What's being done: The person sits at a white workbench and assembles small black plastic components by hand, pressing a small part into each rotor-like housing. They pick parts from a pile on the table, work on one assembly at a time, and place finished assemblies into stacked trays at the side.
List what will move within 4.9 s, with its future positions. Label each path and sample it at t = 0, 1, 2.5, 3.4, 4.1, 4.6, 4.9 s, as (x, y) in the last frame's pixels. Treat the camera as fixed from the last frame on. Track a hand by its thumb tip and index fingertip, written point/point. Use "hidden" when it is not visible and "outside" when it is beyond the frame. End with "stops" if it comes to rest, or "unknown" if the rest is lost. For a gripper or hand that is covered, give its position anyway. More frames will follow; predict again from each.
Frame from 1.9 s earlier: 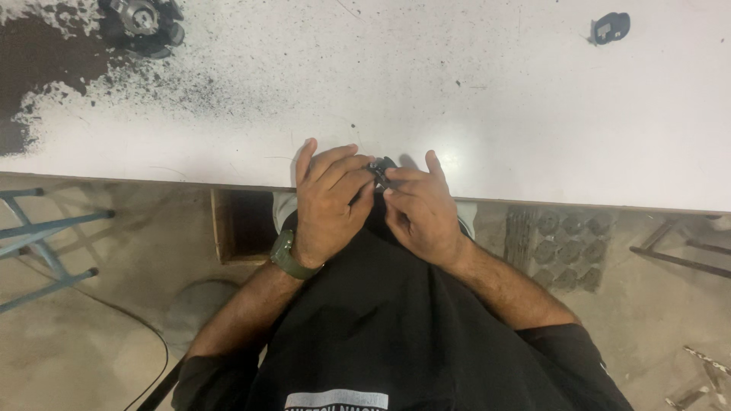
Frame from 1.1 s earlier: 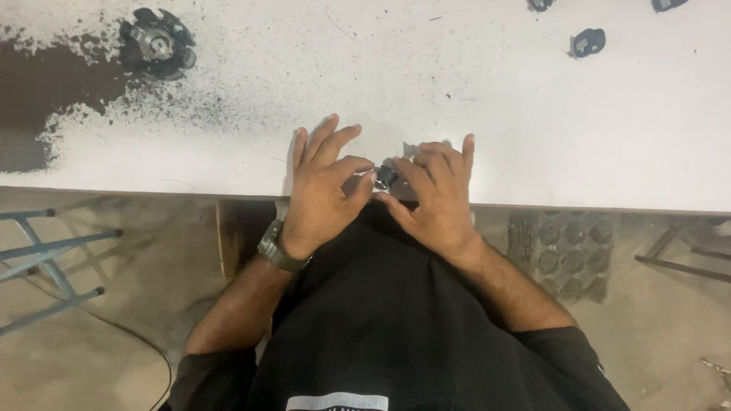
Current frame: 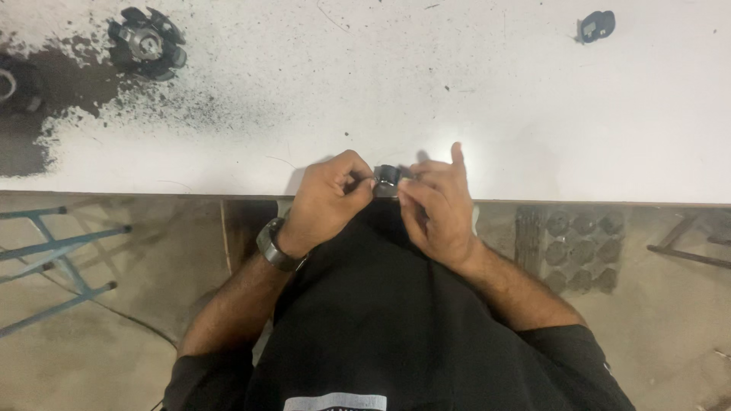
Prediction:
black rotor-like housing with metal hub: (147, 45) (155, 44) (387, 171) stops
small blade tool with pale handle: hidden (557, 86) (419, 189) (417, 183) (428, 180) (421, 178) (419, 179)
left hand: (374, 182)/(371, 183) (202, 43)/outside (381, 173)/(381, 161) (387, 171)/(382, 167) (377, 172)/(366, 155) (377, 165)/(376, 149) (370, 162)/(373, 151)
right hand: (396, 190)/(400, 182) (554, 103)/(568, 92) (411, 185)/(416, 176) (407, 181)/(413, 169) (418, 175)/(423, 169) (411, 173)/(417, 165) (407, 172)/(415, 166)

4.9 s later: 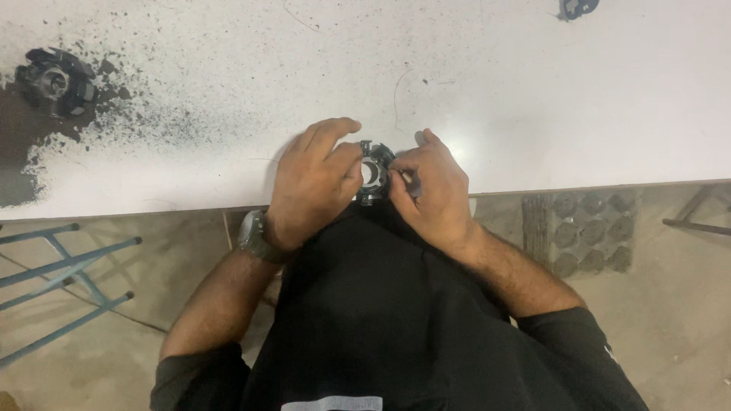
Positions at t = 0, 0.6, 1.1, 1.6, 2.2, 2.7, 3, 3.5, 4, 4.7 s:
black rotor-like housing with metal hub: (369, 172) (374, 176) (375, 179) (377, 179) (377, 179) (377, 177) (377, 175) (382, 172) (485, 118) (532, 81)
black rotor-like housing with metal hub: (55, 82) (55, 82) (55, 82) (55, 82) (55, 82) (55, 82) (55, 82) (55, 82) (191, 122) (354, 168)
small blade tool with pale handle: (405, 177) hidden hidden (402, 194) (399, 190) (404, 192) (428, 174) (468, 144) (509, 113) (492, 118)
left hand: (355, 163)/(356, 152) (365, 178)/(367, 166) (362, 168)/(361, 160) (364, 171)/(360, 166) (360, 177)/(357, 171) (363, 179)/(360, 171) (365, 180)/(360, 173) (374, 180)/(368, 170) unknown
right hand: (394, 170)/(400, 164) (391, 179)/(396, 167) (388, 186)/(393, 178) (393, 191)/(397, 185) (392, 188)/(396, 183) (395, 186)/(399, 182) (398, 182)/(398, 179) (409, 179)/(405, 173) (503, 113)/(512, 111) (494, 127)/(505, 115)

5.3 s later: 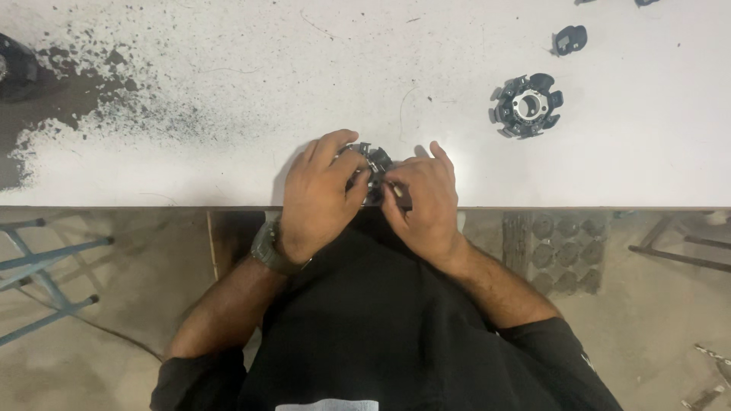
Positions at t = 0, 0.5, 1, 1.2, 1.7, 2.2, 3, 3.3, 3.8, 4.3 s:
small blade tool with pale handle: (395, 188) (396, 184) (396, 185) (394, 185) (399, 174) (398, 172) (396, 179) (395, 182) (394, 185) hidden
left hand: (362, 175)/(359, 163) (372, 177)/(368, 168) (366, 170)/(361, 168) (366, 170)/(362, 166) (361, 169)/(348, 149) (357, 158)/(356, 146) (354, 171)/(357, 155) (357, 163)/(355, 154) (351, 170)/(352, 162) (361, 179)/(361, 167)
right hand: (387, 185)/(390, 174) (389, 181)/(390, 169) (387, 182)/(392, 174) (386, 178)/(389, 173) (393, 169)/(399, 162) (388, 171)/(392, 162) (387, 170)/(391, 160) (385, 180)/(390, 169) (383, 183)/(387, 175) (390, 182)/(386, 177)

